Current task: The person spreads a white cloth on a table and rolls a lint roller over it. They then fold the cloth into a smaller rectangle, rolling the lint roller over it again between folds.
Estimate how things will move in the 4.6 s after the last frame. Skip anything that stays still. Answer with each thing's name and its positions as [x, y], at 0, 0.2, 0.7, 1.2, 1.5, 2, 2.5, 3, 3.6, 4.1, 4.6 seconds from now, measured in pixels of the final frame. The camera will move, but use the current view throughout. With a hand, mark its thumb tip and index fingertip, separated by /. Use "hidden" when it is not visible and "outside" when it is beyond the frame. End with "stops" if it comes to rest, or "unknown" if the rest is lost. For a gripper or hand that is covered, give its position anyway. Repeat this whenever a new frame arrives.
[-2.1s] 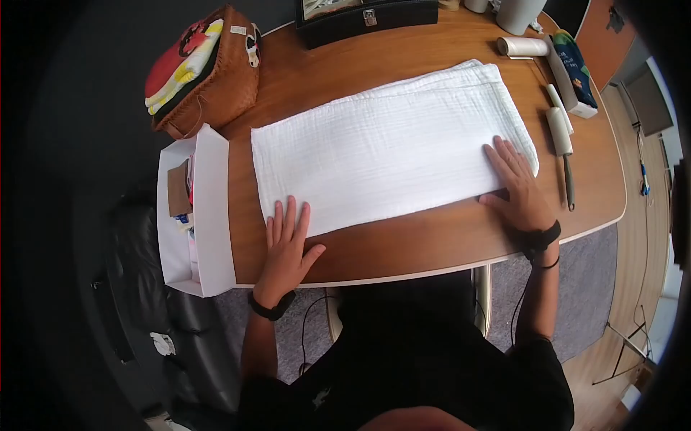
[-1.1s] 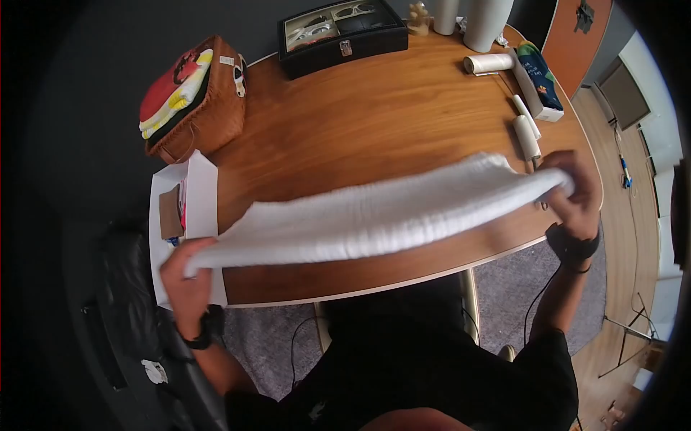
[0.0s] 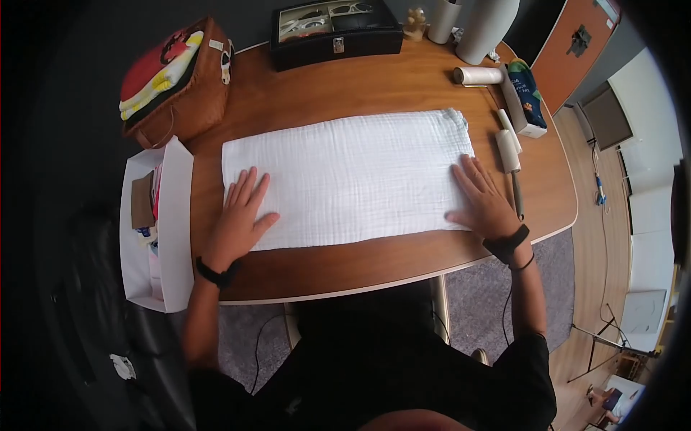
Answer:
lint roller with gray handle: [512, 167] [512, 167] [512, 167] [512, 166] [469, 170] [504, 206] [442, 155] [437, 146] [437, 145] [437, 145] [340, 213]
left hand: [276, 216]/[265, 178] [282, 253]/[281, 212] [260, 249]/[268, 224] [349, 202]/[353, 162] [360, 165]/[360, 124] unknown
right hand: [450, 216]/[456, 168] [463, 227]/[453, 194] [475, 212]/[460, 191] [507, 182]/[519, 161] [473, 205]/[479, 169] [502, 227]/[521, 197] [457, 180]/[455, 153] [440, 172]/[446, 155] [439, 178]/[446, 156] [440, 181]/[447, 155] [360, 251]/[354, 213]

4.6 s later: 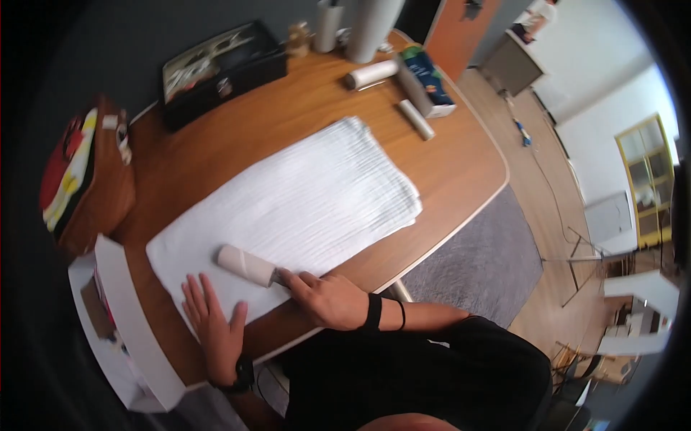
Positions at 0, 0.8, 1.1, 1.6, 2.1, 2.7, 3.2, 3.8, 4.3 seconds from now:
white cloth: [289, 223] [289, 223] [289, 223] [289, 223] [277, 226] [273, 228] [269, 231] [260, 239] [264, 238]
lint roller with gray handle: [270, 275] [274, 296] [339, 252] [421, 158] stops
left hand: [241, 305]/[202, 275] [199, 322]/[184, 293] [199, 324]/[181, 292] [214, 323]/[194, 298] [205, 317]/[203, 301] [199, 307]/[198, 304] [199, 317]/[197, 304] [175, 320]/[176, 306] [160, 320]/[161, 306]
right hand: [305, 296]/[284, 264] [305, 309]/[305, 297] [365, 271]/[365, 264] [423, 198]/[438, 172] [386, 221]/[372, 205] [349, 256]/[332, 229] [363, 226]/[356, 213] [369, 191]/[366, 182] [401, 165]/[383, 158]

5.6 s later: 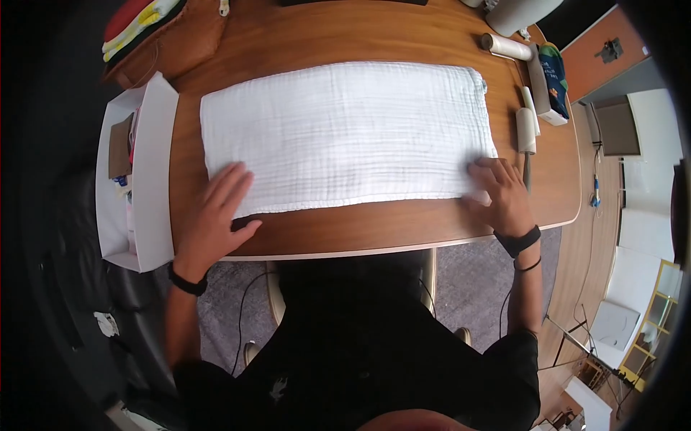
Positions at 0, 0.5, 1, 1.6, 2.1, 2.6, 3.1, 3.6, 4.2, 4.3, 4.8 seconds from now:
white cloth: [350, 134] [345, 144] [355, 151] [344, 157] [370, 152] [361, 102] [326, 135] [315, 144] [306, 137] [307, 136] [310, 133]
left hand: [246, 215]/[248, 176] [242, 224]/[246, 200] [302, 170]/[292, 107] [247, 217]/[222, 175] [259, 210]/[237, 168] [303, 159]/[300, 123] [274, 135]/[269, 106] [273, 112]/[241, 64] [316, 164]/[313, 92] [309, 205]/[293, 135] [263, 207]/[222, 164]
right hand: [472, 197]/[474, 172] [476, 187]/[483, 177] [432, 182]/[433, 108] [481, 196]/[503, 162] [492, 178]/[495, 164] [352, 124]/[355, 100] [336, 203]/[354, 133] [336, 204]/[352, 144] [420, 159]/[428, 151] [410, 145]/[422, 128] [372, 201]/[391, 166]

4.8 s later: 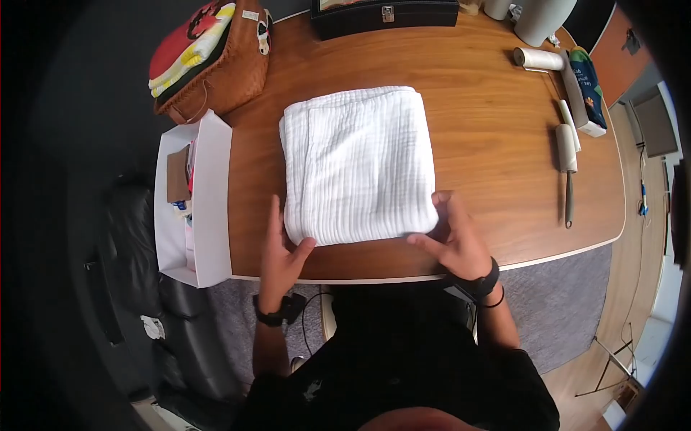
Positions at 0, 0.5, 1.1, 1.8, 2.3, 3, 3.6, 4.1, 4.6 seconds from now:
white cloth: [360, 165] [385, 138] [390, 152] [396, 159] [402, 176] [398, 169] [385, 146] [374, 139] [382, 144]
left hand: [316, 237]/[277, 197] [337, 180]/[290, 143] [345, 196]/[302, 157] [355, 224]/[306, 175] [357, 242]/[313, 186] [338, 161]/[324, 136] [344, 171]/[310, 131] [335, 170]/[296, 139] [388, 205]/[378, 153]
right hand: [415, 232]/[432, 199] [442, 188]/[456, 158] [452, 182]/[450, 166] [460, 197]/[457, 182] [454, 264]/[447, 238] [455, 143]/[451, 144] [434, 106]/[432, 100] [421, 84]/[420, 76] [453, 219]/[456, 183]

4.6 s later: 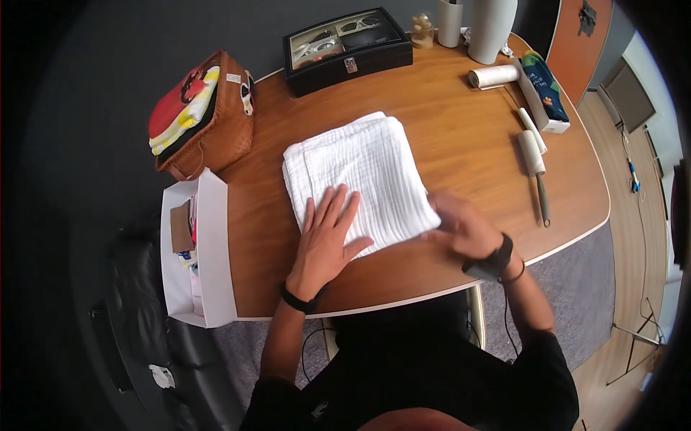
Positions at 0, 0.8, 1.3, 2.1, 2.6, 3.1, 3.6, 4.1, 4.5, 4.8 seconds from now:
white cloth: [358, 185] [369, 201] [380, 209] [379, 214] [374, 214] [374, 218] [378, 216] [371, 209] [368, 189] [368, 189]
left hand: [367, 237]/[352, 194] [370, 238]/[361, 198] [436, 225]/[403, 214] [395, 157]/[388, 134] [384, 176]/[383, 146] [379, 177]/[370, 125] [348, 192]/[343, 175] [357, 158]/[341, 153] [424, 239]/[432, 197] [432, 243]/[439, 206]
right hand: [426, 240]/[423, 208] [418, 268]/[417, 254] [422, 272]/[421, 243] [426, 249]/[435, 242] [416, 247]/[431, 238] [411, 171]/[403, 154] [424, 178]/[411, 163] [412, 161]/[418, 135] [414, 158]/[422, 137] [425, 146]/[437, 122]

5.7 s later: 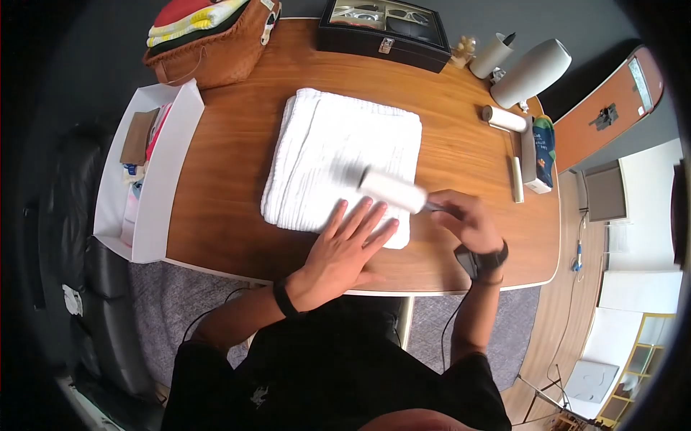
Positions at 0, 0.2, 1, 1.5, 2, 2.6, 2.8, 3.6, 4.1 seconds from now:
white cloth: [345, 165] [345, 165] [345, 165] [345, 165] [345, 165] [367, 161] [367, 159] [373, 163] [313, 138]
lint roller with gray handle: [418, 201] [431, 145] [375, 105] [382, 96] [419, 74] [470, 64] [495, 72] [526, 93] [487, 105]
left hand: [385, 281]/[396, 224] [383, 274]/[395, 219] [369, 250]/[358, 196] [372, 251]/[363, 197] [357, 229]/[359, 180] [358, 130]/[354, 116] [352, 93]/[334, 101] [421, 143]/[425, 110] [312, 98]/[291, 67]
right hand: [437, 215]/[428, 196] [445, 160]/[440, 150] [397, 125]/[392, 113] [400, 113]/[399, 107] [429, 98]/[429, 90] [487, 86]/[479, 84] [506, 93]/[499, 90] [533, 113]/[528, 107] [497, 117]/[493, 113]

